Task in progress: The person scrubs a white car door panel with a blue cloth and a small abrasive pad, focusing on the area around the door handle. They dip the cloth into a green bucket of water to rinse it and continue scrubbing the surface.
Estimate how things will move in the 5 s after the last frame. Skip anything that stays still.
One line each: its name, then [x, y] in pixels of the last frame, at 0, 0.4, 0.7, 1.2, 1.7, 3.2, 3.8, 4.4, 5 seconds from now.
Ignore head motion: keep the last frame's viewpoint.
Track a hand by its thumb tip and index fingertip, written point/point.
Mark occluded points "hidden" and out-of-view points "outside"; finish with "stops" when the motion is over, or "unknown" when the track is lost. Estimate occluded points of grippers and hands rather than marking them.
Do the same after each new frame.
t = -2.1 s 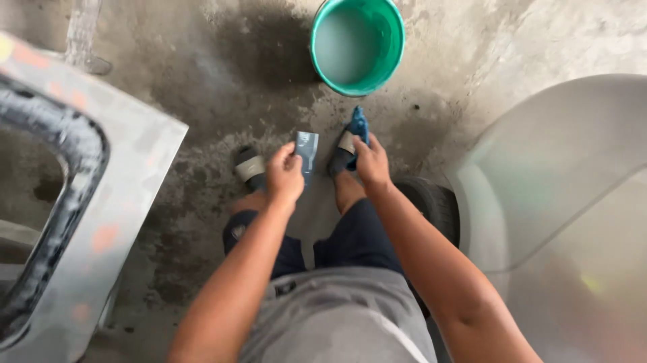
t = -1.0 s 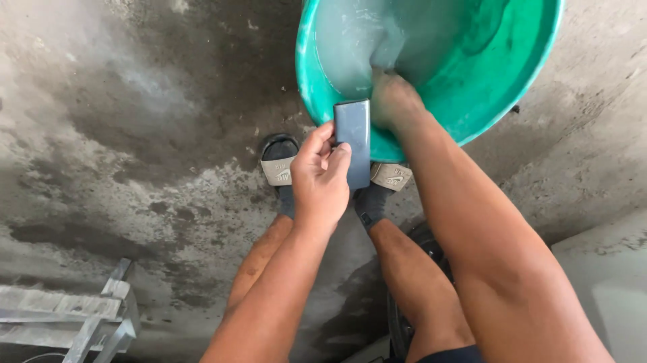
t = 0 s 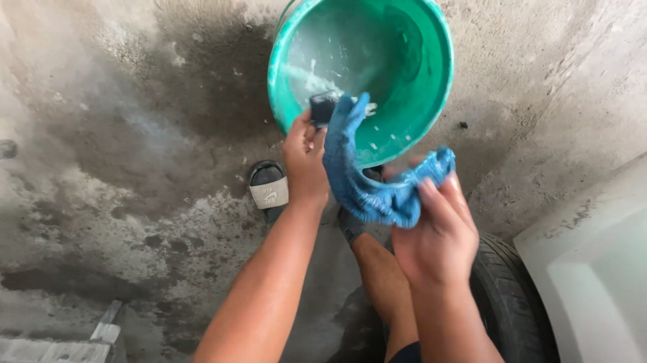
blue cloth: [372, 192] [348, 77] [350, 91] [367, 142] [362, 54] [359, 161] [362, 76] [356, 106] [355, 119]
dark gray abrasive pad: [323, 111] [319, 124] [316, 128] [316, 129] [315, 129] [314, 92] [309, 127] [337, 109] [309, 130]
left hand: [326, 131]/[321, 108] [316, 128]/[311, 102] [314, 133]/[306, 109] [341, 126]/[337, 105] [310, 132]/[303, 108] [319, 123]/[312, 100] [307, 128]/[299, 107] [340, 130]/[338, 110] [306, 134]/[299, 112]
right hand: [427, 191]/[420, 160] [352, 89]/[361, 83] [354, 93]/[362, 88] [404, 136]/[396, 113] [360, 86]/[366, 72] [410, 149]/[411, 132] [365, 86]/[370, 78] [361, 104]/[366, 99] [377, 143]/[373, 138]

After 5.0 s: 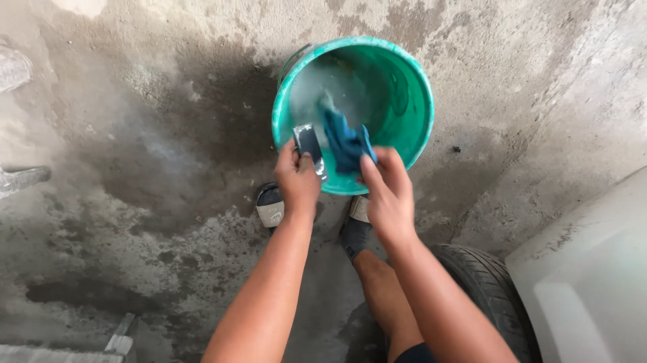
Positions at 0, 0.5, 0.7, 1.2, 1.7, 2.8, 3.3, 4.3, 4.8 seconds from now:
blue cloth: [347, 141] [354, 122] [346, 108] [373, 209] [345, 114] [362, 144] [355, 122] [346, 234] [351, 147]
dark gray abrasive pad: [309, 150] [340, 151] [318, 155] [322, 137] [309, 156] [318, 159] [300, 166] [294, 166] [326, 198]
left hand: [307, 153]/[301, 135] [339, 155]/[337, 139] [315, 156]/[309, 140] [320, 148]/[321, 137] [307, 155]/[301, 138] [315, 160]/[309, 141] [297, 167]/[291, 152] [292, 163]/[289, 148] [323, 192]/[321, 172]
right hand: [366, 161]/[362, 157] [361, 113]/[363, 114] [362, 105]/[369, 107] [422, 199]/[417, 189] [368, 90]/[376, 91] [383, 119]/[369, 118] [353, 126]/[352, 119] [350, 292]/[357, 279] [363, 117]/[374, 124]

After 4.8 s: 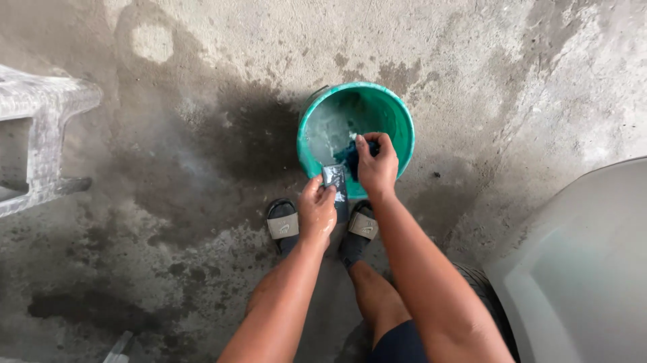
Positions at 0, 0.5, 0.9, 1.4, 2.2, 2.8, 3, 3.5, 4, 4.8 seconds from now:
blue cloth: [354, 155] [353, 155] [348, 140] [364, 141] [345, 137] [381, 192] [390, 187] [418, 219] [480, 222] [34, 307]
dark gray abrasive pad: [336, 192] [312, 174] [315, 174] [320, 174] [331, 180] [325, 152] [368, 175] [372, 186] [402, 260] outside
left hand: [334, 187]/[333, 173] [309, 172]/[307, 159] [340, 162]/[342, 162] [317, 170]/[316, 157] [328, 177]/[327, 166] [324, 159]/[323, 147] [364, 185]/[369, 173] [367, 196]/[364, 172] [398, 256]/[403, 228] outside/[69, 335]
right hand: [362, 135]/[370, 140] [366, 187]/[366, 174] [352, 138]/[362, 140] [360, 160]/[365, 147] [361, 126]/[364, 131] [424, 218]/[419, 216] [387, 182]/[396, 166] [457, 203]/[428, 174] [501, 198]/[486, 166] outside/[16, 246]

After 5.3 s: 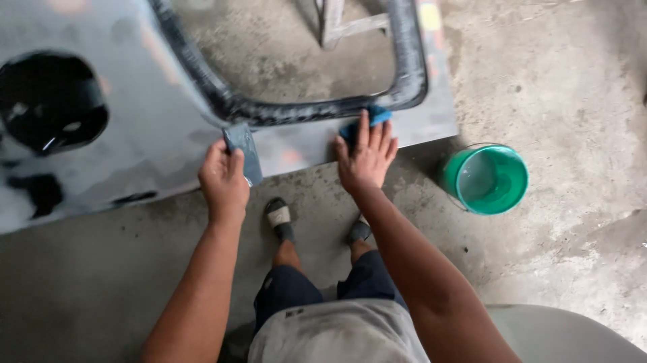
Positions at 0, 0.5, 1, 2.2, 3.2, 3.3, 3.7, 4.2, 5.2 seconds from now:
blue cloth: [367, 123] [268, 129] [279, 103] [284, 83] [273, 70] [308, 91] [235, 72] [231, 73] [246, 71]
dark gray abrasive pad: [243, 153] [124, 140] [173, 110] outside [162, 154] [121, 143] [161, 139] [158, 135] [139, 151]
left hand: [238, 150]/[235, 137] [128, 158]/[118, 131] [212, 136]/[186, 100] [195, 34]/outside [168, 194]/[167, 150] [139, 180]/[138, 143] [187, 182]/[176, 136] [189, 171]/[167, 125] [164, 184]/[155, 144]
right hand: [338, 138]/[368, 111] [268, 160]/[257, 128] [269, 125]/[275, 89] [273, 117]/[274, 77] [271, 91]/[266, 64] [291, 110]/[300, 82] [220, 99]/[231, 63] [214, 94]/[228, 61] [229, 94]/[244, 57]

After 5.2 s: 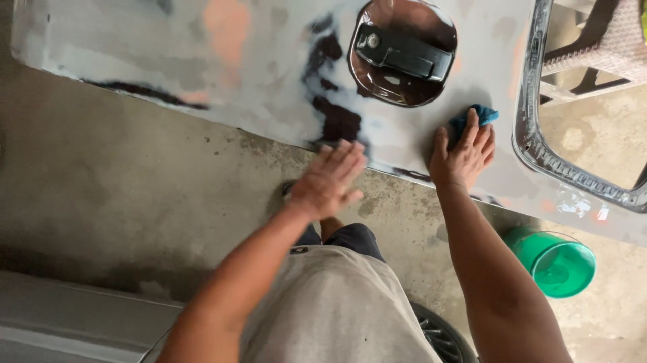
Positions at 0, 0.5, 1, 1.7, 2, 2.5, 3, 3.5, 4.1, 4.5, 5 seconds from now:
blue cloth: [472, 121] [478, 130] [318, 88] [303, 66] [299, 51] [296, 52] [292, 55] [294, 54] [291, 55] [289, 58] [298, 63]
dark gray abrasive pad: [342, 152] [320, 145] [168, 98] [42, 11] [173, 74] [197, 88] [189, 78] [183, 84] [43, 45] [60, 36] [75, 18]
left hand: [360, 191]/[361, 151] [339, 190]/[345, 150] [192, 130]/[161, 86] [112, 50]/[71, 3] [179, 132]/[190, 97] [193, 141]/[207, 96] [195, 134]/[205, 89] [186, 131]/[191, 88] [95, 89]/[70, 46] [120, 78]/[97, 37] [134, 49]/[96, 4]
right hand: [439, 131]/[473, 108] [444, 139]/[480, 119] [287, 114]/[311, 79] [281, 76]/[312, 50] [272, 63]/[306, 37] [268, 65]/[300, 38] [265, 68]/[297, 41] [268, 68]/[298, 41] [265, 68]/[297, 44] [264, 71]/[294, 47] [270, 72]/[300, 47]

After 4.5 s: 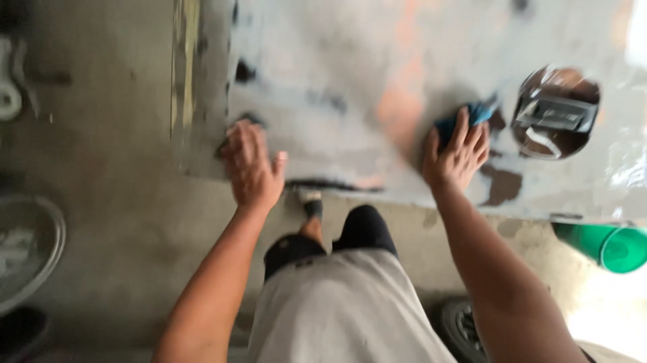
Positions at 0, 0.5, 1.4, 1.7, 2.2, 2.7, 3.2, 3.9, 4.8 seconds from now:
blue cloth: [465, 119] [472, 121] [494, 107] [496, 103] [499, 105] [498, 107] [498, 98] [490, 99] [489, 82]
dark gray abrasive pad: [241, 134] [262, 117] [336, 78] [428, 133] [439, 101] [424, 42] outside [458, 47] [434, 114]
left hand: [295, 160]/[271, 127] [312, 133]/[280, 100] [371, 121]/[359, 80] [422, 162]/[439, 121] [445, 144]/[459, 103] [439, 86]/[434, 39] [422, 21]/outside [471, 99]/[477, 55] [445, 169]/[456, 130]
right hand: [435, 131]/[468, 108] [439, 131]/[471, 107] [478, 134]/[492, 103] [481, 128]/[495, 100] [483, 128]/[496, 99] [483, 127]/[495, 99] [481, 123]/[492, 95] [476, 123]/[486, 95] [473, 109]/[483, 79]

